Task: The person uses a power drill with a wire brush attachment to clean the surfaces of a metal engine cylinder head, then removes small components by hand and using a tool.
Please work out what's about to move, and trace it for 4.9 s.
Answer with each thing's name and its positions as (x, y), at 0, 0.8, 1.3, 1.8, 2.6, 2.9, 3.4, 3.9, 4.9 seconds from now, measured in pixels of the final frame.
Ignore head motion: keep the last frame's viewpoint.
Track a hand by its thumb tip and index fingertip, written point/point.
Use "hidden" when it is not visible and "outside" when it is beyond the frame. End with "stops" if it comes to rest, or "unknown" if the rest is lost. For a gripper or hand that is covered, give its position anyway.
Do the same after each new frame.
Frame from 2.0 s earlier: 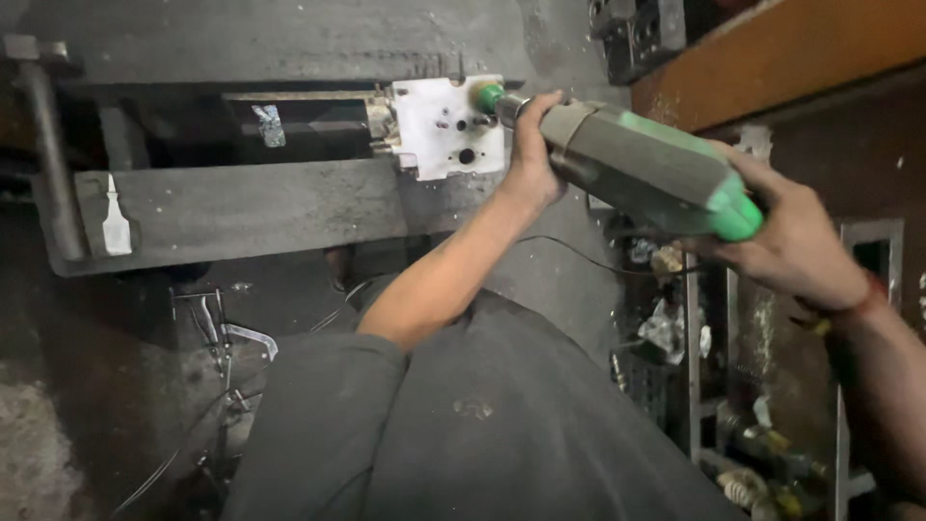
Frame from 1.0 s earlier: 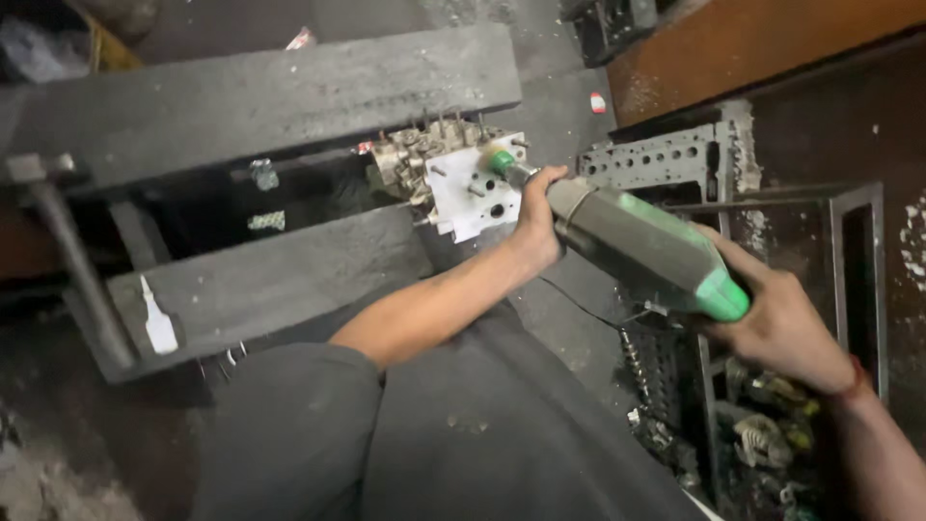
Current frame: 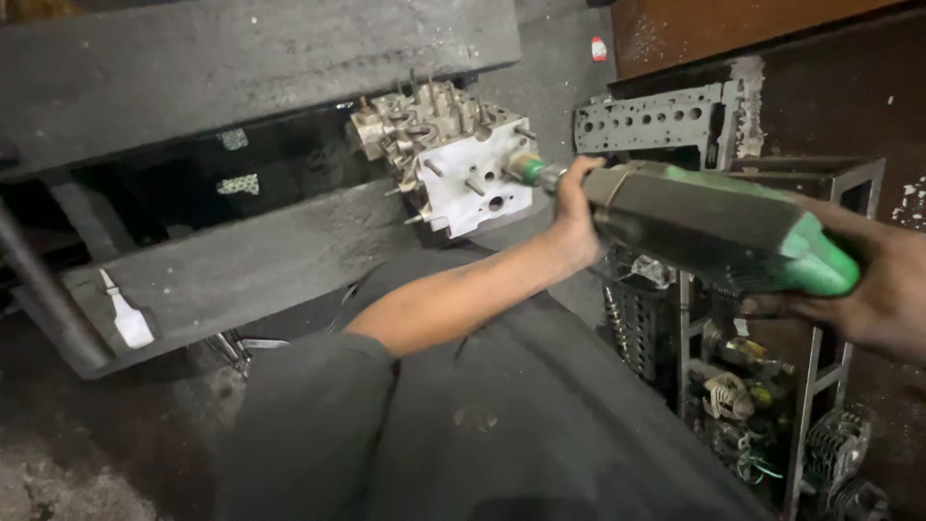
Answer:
green and grey power drill: (694, 224) (679, 213) (719, 216) (698, 232) (667, 259) (666, 257) (660, 276) (660, 251) (608, 311)
green wire cup brush: (527, 169) (531, 137) (537, 131) (514, 167) (511, 176) (519, 181) (521, 190) (499, 182) (509, 208)
left hand: (595, 158)/(627, 166) (590, 131)/(633, 145) (609, 128)/(643, 140) (590, 159)/(607, 169) (587, 179)/(614, 186) (583, 186)/(611, 196) (582, 191)/(611, 200) (567, 172)/(597, 184) (555, 224)/(575, 236)
right hand: (761, 252)/(772, 213) (761, 297)/(773, 202) (816, 274)/(774, 214) (805, 295)/(779, 228) (739, 345)/(744, 261) (735, 346)/(740, 265) (726, 367)/(735, 276) (743, 352)/(753, 256) (637, 409)/(680, 320)

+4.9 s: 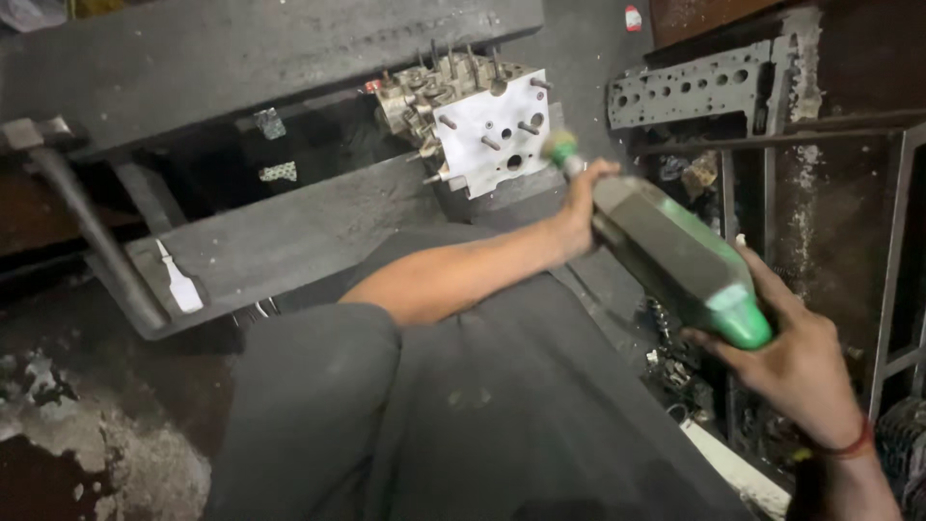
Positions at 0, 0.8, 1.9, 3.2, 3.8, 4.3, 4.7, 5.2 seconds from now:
green and grey power drill: (663, 253) (689, 173) (656, 245) (623, 249) (634, 253) (631, 239) (616, 241) (611, 253)
green wire cup brush: (560, 148) (517, 99) (531, 153) (537, 110) (546, 135) (530, 150) (528, 125) (500, 152)
left hand: (606, 168)/(626, 182) (579, 99)/(613, 112) (596, 162)/(624, 176) (584, 153)/(595, 161) (617, 195)/(612, 195) (607, 189)/(605, 188) (604, 190)/(596, 188) (583, 199)/(580, 200)
right hand: (695, 347)/(747, 254) (751, 268)/(762, 180) (700, 329)/(732, 238) (645, 331)/(693, 252) (631, 295)/(655, 257) (637, 284)/(648, 252) (614, 289)/(625, 260) (614, 297)/(618, 269)

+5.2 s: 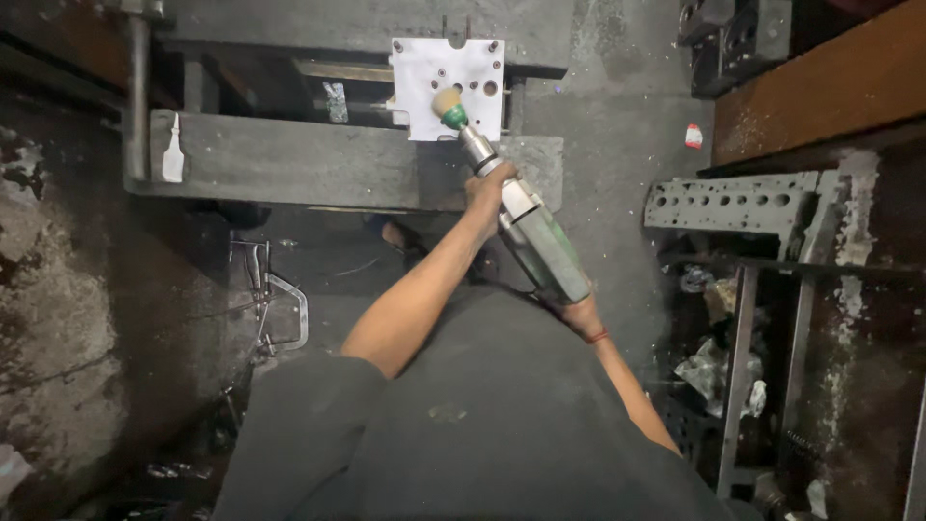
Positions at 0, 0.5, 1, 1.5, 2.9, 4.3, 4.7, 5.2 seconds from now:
green and grey power drill: (538, 239) (574, 242) (552, 252) (494, 269) (412, 203) (505, 204) (514, 183) (514, 191)
green wire cup brush: (450, 110) (489, 116) (469, 125) (447, 135) (355, 61) (410, 63) (477, 19) (482, 29)
left hand: (513, 169)/(514, 175) (551, 172)/(552, 179) (530, 184)/(530, 190) (489, 201)/(489, 204) (407, 127)/(415, 131) (469, 114)/(482, 124) (520, 98)/(525, 107) (522, 106)/(529, 117)
right hand: (539, 293)/(550, 268) (577, 300)/(592, 266) (555, 307)/(568, 278) (489, 319)/(511, 297) (407, 261)/(437, 220) (509, 272)/(548, 204) (494, 244)/(541, 192) (491, 249)/(545, 199)

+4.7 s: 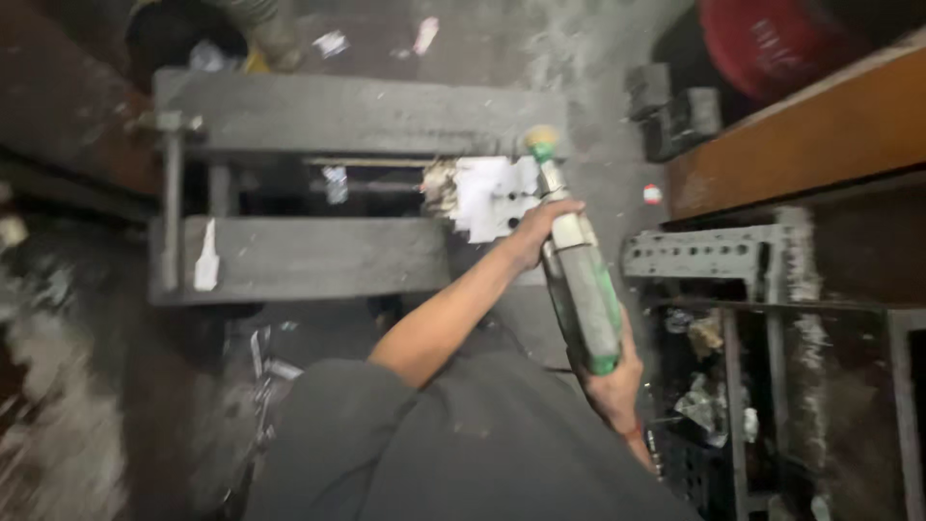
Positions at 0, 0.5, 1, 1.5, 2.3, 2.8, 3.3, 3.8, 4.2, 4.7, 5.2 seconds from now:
green and grey power drill: (580, 282) (578, 287) (589, 274) (609, 258) (604, 321) (532, 308) (332, 259) (270, 243) (220, 168) (314, 312) (293, 437)
green wire cup brush: (541, 145) (541, 149) (541, 134) (567, 150) (551, 188) (460, 153) (117, 223) outside outside (89, 237) (57, 485)
left hand: (578, 205)/(580, 210) (577, 209)/(581, 217) (583, 190)/(583, 200) (597, 183)/(604, 194) (590, 246)/(593, 254) (488, 221)/(516, 211) (245, 217)/(237, 221) (147, 226)/(101, 213) (95, 151)/(57, 132) (150, 272)/(186, 250) (175, 438)/(185, 419)
right hand: (570, 342)/(614, 295) (565, 346)/(614, 297) (589, 340)/(639, 289) (609, 325)/(650, 279) (611, 387)/(647, 340) (602, 357)/(575, 307) (439, 259)/(404, 245) (413, 235)/(371, 218) (356, 182)/(347, 176) (445, 305)/(388, 283) (405, 374)/(343, 402)

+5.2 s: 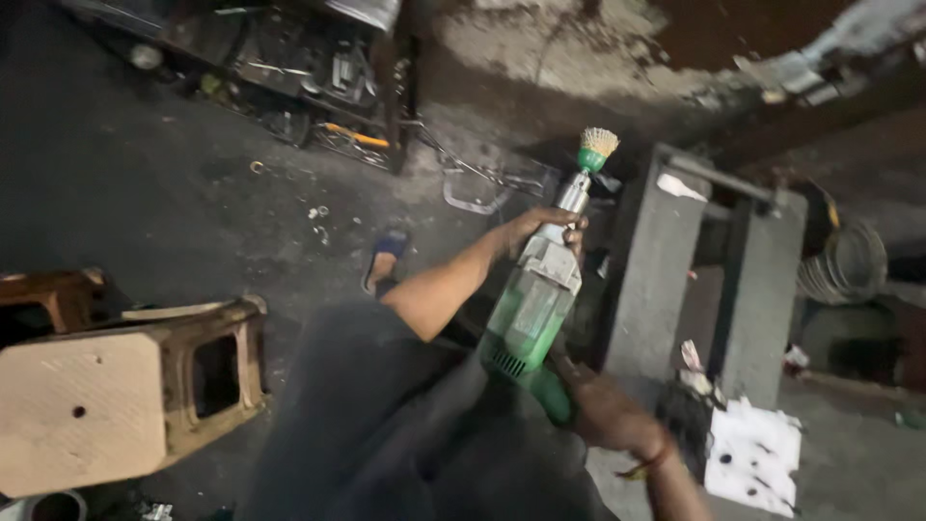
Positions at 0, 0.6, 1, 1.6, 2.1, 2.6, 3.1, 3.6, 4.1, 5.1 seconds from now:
green and grey power drill: (535, 297) (323, 214) (325, 164) (430, 85) (440, 117) (438, 142) (439, 149) (426, 160) (417, 165) (369, 136)
green wire cup brush: (595, 151) (293, 43) outside outside outside outside outside outside outside outside
metal chuck key: hidden outside (437, 3) (557, 142) (556, 87) (550, 78) (502, 137) (502, 83) (476, 58) outside
left hand: (575, 217)/(582, 225) (294, 108)/(319, 115) (271, 28)/(320, 43) outside outside/(507, 4) outside/(486, 16) (440, 6)/(466, 30) (417, 9)/(456, 48) (421, 12)/(428, 30) (301, 21)/(339, 28)
right hand: (559, 414)/(557, 352) outside outside (523, 64)/(515, 53) (538, 35)/(535, 11) outside (477, 91)/(469, 84) (498, 0)/(489, 15) outside/(466, 11) outside

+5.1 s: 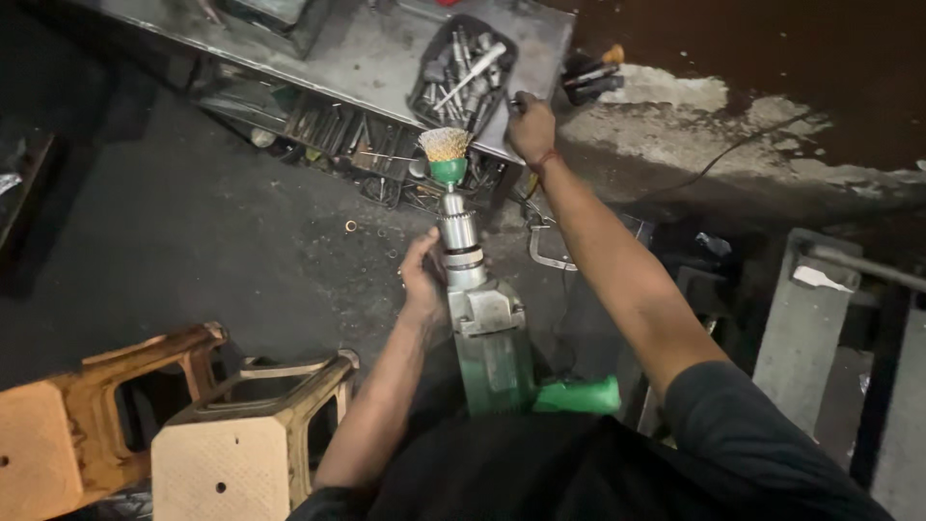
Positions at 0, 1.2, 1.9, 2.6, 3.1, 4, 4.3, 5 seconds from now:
green and grey power drill: (489, 336) (441, 340) (440, 339) (518, 354) (632, 437) outside outside outside
green wire cup brush: (446, 156) (444, 121) (481, 168) (481, 168) (481, 168) hidden hidden hidden
metal chuck key: (515, 106) hidden (555, 169) (555, 169) (555, 169) hidden hidden hidden
narrow steel wire brush bit: hidden hidden hidden (533, 160) (741, 270) outside outside outside
left hand: (437, 233)/(469, 230) (402, 250)/(423, 239) (413, 253)/(429, 243) (529, 274)/(542, 260) (668, 325)/(702, 358) outside outside outside
right hand: (518, 111)/(519, 94) (429, 145)/(451, 117) (497, 73)/(495, 65) (539, 165)/(523, 154) (748, 285)/(732, 266) outside outside outside

